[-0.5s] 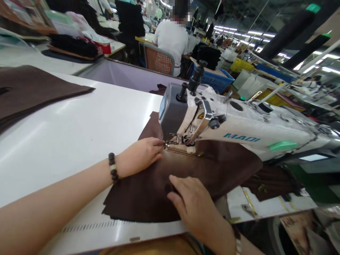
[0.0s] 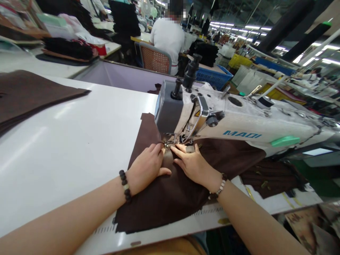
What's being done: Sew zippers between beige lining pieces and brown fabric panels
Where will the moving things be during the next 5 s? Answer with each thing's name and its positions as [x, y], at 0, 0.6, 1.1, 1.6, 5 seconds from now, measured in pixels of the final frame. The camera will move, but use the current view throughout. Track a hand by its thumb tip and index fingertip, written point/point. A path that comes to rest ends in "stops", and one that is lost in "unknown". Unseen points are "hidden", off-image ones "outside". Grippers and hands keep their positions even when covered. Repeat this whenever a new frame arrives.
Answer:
left hand: [170, 174]/[163, 153] [170, 174]/[163, 153] [169, 172]/[163, 152] [169, 169]/[164, 149] [184, 205]/[187, 189]
right hand: [174, 160]/[169, 148] [172, 161]/[170, 148] [172, 160]/[169, 147] [171, 157]/[169, 147] [184, 216]/[187, 193]

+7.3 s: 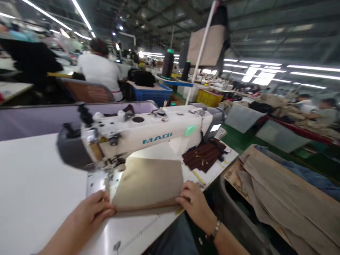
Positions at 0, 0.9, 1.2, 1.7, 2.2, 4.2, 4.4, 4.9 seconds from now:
beige lining piece: [150, 184] [152, 188] [152, 200] [142, 212] [137, 208] hidden hidden hidden
right hand: [176, 201]/[179, 206] [153, 209]/[141, 212] [129, 205]/[123, 201] [113, 212]/[108, 196] [114, 200]/[107, 188] [201, 160]/[197, 160] [206, 156]/[203, 156] [207, 154]/[208, 155]

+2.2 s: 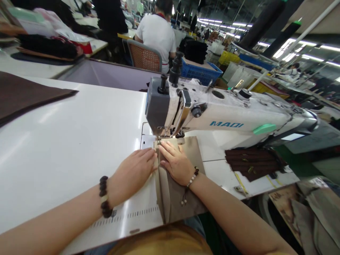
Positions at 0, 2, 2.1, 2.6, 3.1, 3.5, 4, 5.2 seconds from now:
beige lining piece: [180, 177] hidden hidden hidden [183, 175] [185, 172] [183, 174] [184, 192]
brown zipper with brass pull: hidden hidden hidden [267, 169] [264, 159] [162, 172] [164, 174] [165, 201]
right hand: [162, 160]/[158, 147] [253, 165]/[246, 162] [265, 163]/[257, 161] [269, 162]/[266, 163] [263, 154]/[260, 154] [167, 198]/[160, 200] [170, 172]/[164, 173] [166, 179]/[159, 165]

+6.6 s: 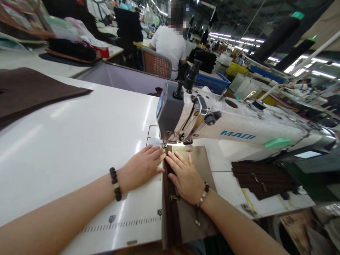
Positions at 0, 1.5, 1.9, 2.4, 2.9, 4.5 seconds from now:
beige lining piece: [189, 190] [190, 191] [191, 189] [190, 190] [190, 174] [188, 190]
brown zipper with brass pull: [171, 193] [169, 194] [169, 194] [168, 194] [169, 185] [168, 193]
brown fabric panel with slit: [27, 92] [27, 92] [27, 92] [27, 92] [27, 92] [18, 139]
left hand: [163, 170]/[167, 156] outside/[176, 250] [167, 254]/[174, 246] outside/[173, 248] [119, 202]/[122, 200] [105, 151]/[102, 156]

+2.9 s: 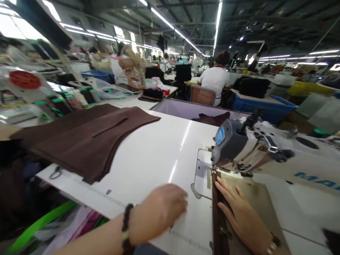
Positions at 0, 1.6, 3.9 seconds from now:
beige lining piece: [247, 212] [246, 234] [245, 232]
brown zipper with brass pull: [219, 216] [219, 224] [220, 223]
brown fabric panel with slit: [93, 136] [150, 146] [183, 160]
left hand: [183, 208]/[182, 207] [171, 162]/[166, 165] [191, 196]/[199, 179]

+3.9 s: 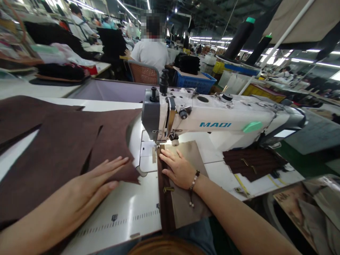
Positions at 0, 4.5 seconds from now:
brown fabric panel with slit: [69, 156] [153, 179]
left hand: [125, 184]/[136, 163] [158, 164]/[157, 149]

